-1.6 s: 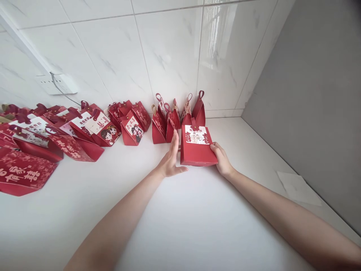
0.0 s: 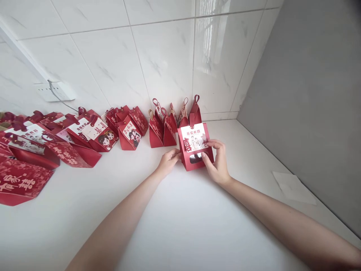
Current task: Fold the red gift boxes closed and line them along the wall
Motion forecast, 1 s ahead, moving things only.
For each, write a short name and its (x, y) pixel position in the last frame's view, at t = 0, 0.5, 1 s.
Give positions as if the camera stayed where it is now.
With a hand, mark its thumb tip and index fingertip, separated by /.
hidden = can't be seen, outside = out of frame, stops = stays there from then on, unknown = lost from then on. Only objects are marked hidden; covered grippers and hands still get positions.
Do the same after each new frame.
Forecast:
red gift box with white card and window: (195, 146) (186, 148) (188, 151)
left hand: (183, 153)/(184, 154) (179, 153)/(179, 149) (172, 150)/(177, 144)
right hand: (204, 154)/(207, 144) (201, 162)/(204, 143) (201, 158)/(211, 137)

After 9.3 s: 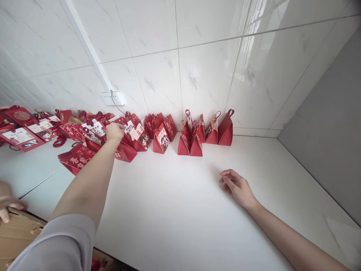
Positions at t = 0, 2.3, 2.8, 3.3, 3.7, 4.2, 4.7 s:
red gift box with white card and window: hidden (218, 165) (213, 166) (211, 152) (227, 158) (226, 158) (226, 161)

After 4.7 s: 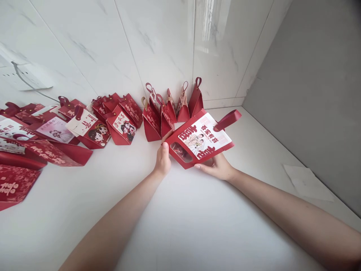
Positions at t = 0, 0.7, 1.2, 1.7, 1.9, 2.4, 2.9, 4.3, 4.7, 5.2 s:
red gift box with white card and window: (197, 140) (199, 137) (193, 141) (192, 141) (177, 131) (188, 140) stops
left hand: (164, 143)/(172, 132) (174, 149)/(178, 133) (163, 142)/(172, 131) (188, 156)/(183, 139) (179, 144)/(178, 135) (175, 143)/(179, 138) (176, 144)/(178, 138) (174, 143)/(180, 136) stops
right hand: (197, 164)/(194, 149) (196, 160)/(192, 150) (206, 149)/(201, 141) unknown

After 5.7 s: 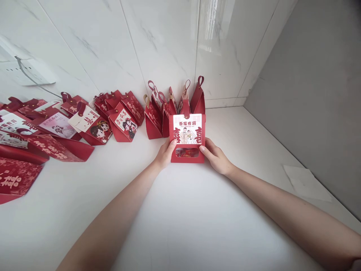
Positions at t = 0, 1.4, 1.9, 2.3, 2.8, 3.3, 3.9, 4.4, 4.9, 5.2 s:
left hand: (175, 140)/(181, 135) (186, 153)/(182, 131) unknown
right hand: (201, 146)/(196, 137) (195, 161)/(196, 135) (196, 164)/(194, 136) (196, 162)/(197, 134) (197, 153)/(205, 128) (197, 154)/(198, 136) (197, 154)/(194, 136) (200, 147)/(198, 132) (200, 147)/(197, 133) (201, 148)/(200, 132)

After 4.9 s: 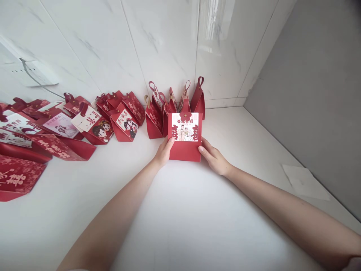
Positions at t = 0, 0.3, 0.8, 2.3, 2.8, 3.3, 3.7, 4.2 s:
red gift box with white card and window: (185, 136) (185, 136) (191, 149) (187, 141) (186, 141) (183, 138) (184, 148) (170, 163)
left hand: (173, 137)/(179, 132) (173, 136)/(176, 132) (171, 137)/(188, 142) (190, 152)/(178, 128) (182, 146)/(179, 128) (174, 140)/(183, 136) (166, 135)/(172, 137) (164, 142)/(160, 137)
right hand: (200, 146)/(197, 133) (201, 147)/(199, 132) (209, 139)/(205, 134) (194, 158)/(192, 139) (194, 159)/(191, 139) (200, 152)/(197, 136) (196, 157)/(193, 145) (194, 167)/(187, 149)

